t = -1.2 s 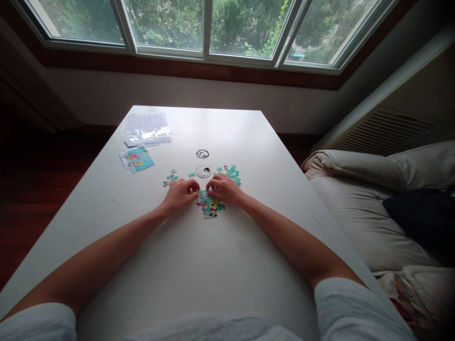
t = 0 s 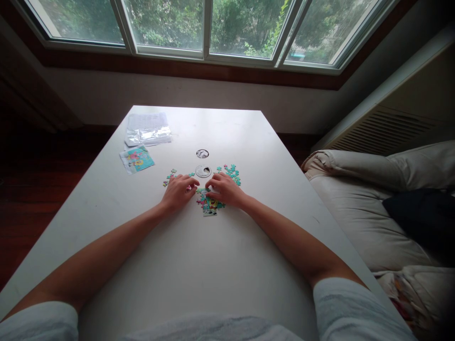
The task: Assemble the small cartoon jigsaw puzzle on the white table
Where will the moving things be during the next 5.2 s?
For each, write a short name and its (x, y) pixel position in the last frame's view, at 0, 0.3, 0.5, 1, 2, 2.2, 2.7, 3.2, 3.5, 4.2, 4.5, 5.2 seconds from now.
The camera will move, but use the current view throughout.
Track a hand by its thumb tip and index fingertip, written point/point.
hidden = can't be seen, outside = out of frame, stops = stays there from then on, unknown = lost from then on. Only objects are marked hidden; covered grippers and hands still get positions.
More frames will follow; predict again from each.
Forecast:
partly assembled cartoon puzzle: (210, 203) (211, 198) (210, 197) (210, 197) (210, 197) (210, 197) (210, 197) (211, 197) (210, 194) (210, 191) stops
left hand: (196, 187)/(199, 187) (186, 181)/(191, 182) (178, 176)/(182, 176) (167, 173)/(170, 171) (194, 194)/(197, 176) (195, 193)/(198, 176) (192, 185)/(194, 172) (202, 210)/(213, 199) (204, 215)/(215, 199) (208, 216)/(216, 197) (208, 215)/(216, 197) (188, 186)/(190, 181)
right hand: (206, 195)/(207, 189) (210, 189)/(210, 185) (215, 182)/(213, 181) (220, 177)/(219, 179) (218, 181)/(213, 169) (215, 182)/(211, 168) (223, 167)/(216, 162) (227, 172)/(222, 164) (221, 190)/(217, 169) (221, 184)/(217, 169) (222, 184)/(218, 169) (224, 180)/(218, 171)

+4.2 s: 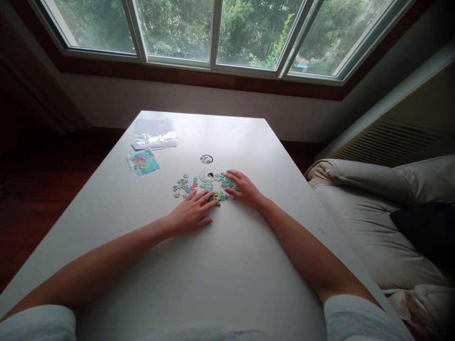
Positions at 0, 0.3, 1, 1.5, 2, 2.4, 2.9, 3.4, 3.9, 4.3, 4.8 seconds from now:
pink jigsaw piece: (195, 186) (195, 186) (195, 186) (195, 186) (195, 186) (195, 186) (200, 190) (201, 194) (201, 195) (202, 197) (204, 199)
left hand: (212, 221)/(220, 202) (212, 220)/(220, 202) (193, 190)/(195, 185) (192, 190)/(193, 188) (196, 192)/(196, 190) (196, 192)/(192, 192) (197, 191)/(201, 193) (200, 194)/(202, 195) (199, 193)/(201, 194) (202, 200)/(203, 197) (204, 201)/(204, 198)
right hand: (226, 190)/(223, 175) (226, 190)/(223, 175) (229, 186)/(223, 177) (222, 202)/(221, 194) stops

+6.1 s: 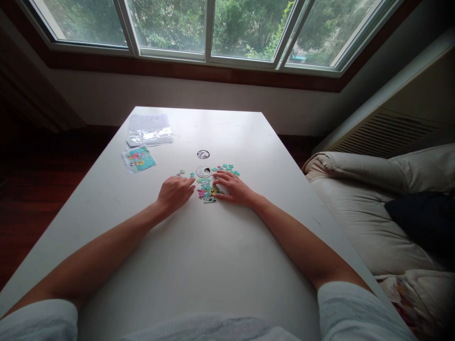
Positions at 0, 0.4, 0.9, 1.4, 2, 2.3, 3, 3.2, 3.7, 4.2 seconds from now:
pink jigsaw piece: hidden (190, 184) (192, 186) (194, 188) (196, 190) (195, 191) (197, 192) stops
left hand: (194, 186)/(194, 183) (189, 181)/(192, 181) (190, 185)/(191, 185) (193, 189)/(197, 188) (194, 192)/(198, 193) (195, 191)/(194, 193) (196, 195)/(198, 193) (196, 195)/(198, 194) stops

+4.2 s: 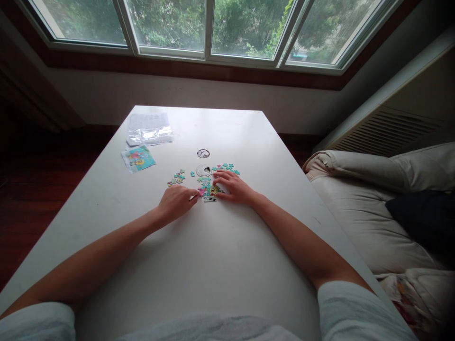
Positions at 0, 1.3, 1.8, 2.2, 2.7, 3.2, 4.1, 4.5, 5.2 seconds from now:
teal jigsaw piece: (193, 174) (193, 174) (192, 176) (195, 181) (196, 184) (196, 185) (195, 184) (194, 183) (192, 174)
left hand: (198, 196)/(199, 196) (177, 178)/(179, 177) (189, 179)/(193, 174) (191, 179)/(196, 179) (194, 181)/(198, 180) (194, 182)/(197, 181) (195, 183)/(196, 182) (194, 183)/(196, 182) (194, 187)/(198, 188)

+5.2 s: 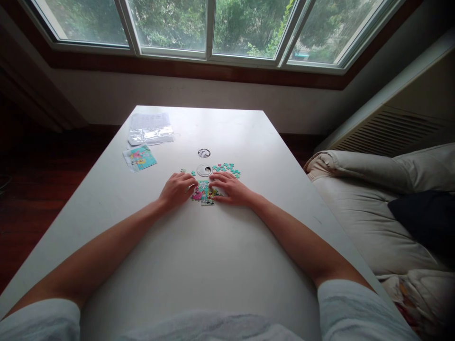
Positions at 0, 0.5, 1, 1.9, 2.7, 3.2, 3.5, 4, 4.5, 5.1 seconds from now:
left hand: (195, 186)/(199, 187) (198, 192)/(200, 193) (196, 193)/(202, 194) (194, 194)/(201, 194) (197, 197)/(204, 194) (195, 196)/(204, 193) (195, 196)/(203, 195) (198, 198)/(205, 198) stops
right hand: (214, 199)/(209, 189) (214, 199)/(209, 189) (214, 199)/(209, 189) (219, 184)/(216, 182) (220, 183)/(218, 179) (237, 174)/(232, 176) (233, 182)/(232, 181) (223, 178)/(217, 168) (231, 173)/(226, 171) (230, 174)/(225, 174)

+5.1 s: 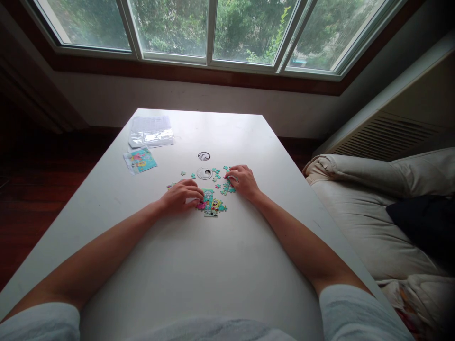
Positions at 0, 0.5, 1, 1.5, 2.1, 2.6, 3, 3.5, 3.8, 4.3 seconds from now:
pink and teal jigsaw piece: (227, 177) (227, 177) (227, 178) (223, 181) (215, 187) (208, 189) (206, 188) (196, 187) (199, 192) (199, 193)
left hand: (199, 201)/(204, 202) (200, 199)/(204, 201) (199, 197)/(204, 199) (200, 197)/(204, 200) (199, 194)/(203, 197) (206, 194)/(205, 195) (201, 192)/(209, 185) (194, 188)/(197, 184) (197, 193)/(199, 192) (196, 194)/(201, 195)
right hand: (230, 178)/(225, 177) (230, 176)/(229, 176) (230, 178)/(231, 177) (226, 180)/(227, 181) (219, 186)/(213, 179) (210, 194)/(207, 185) (209, 190)/(209, 184) (214, 196)/(213, 197) (212, 205)/(208, 197) (212, 204)/(208, 195)

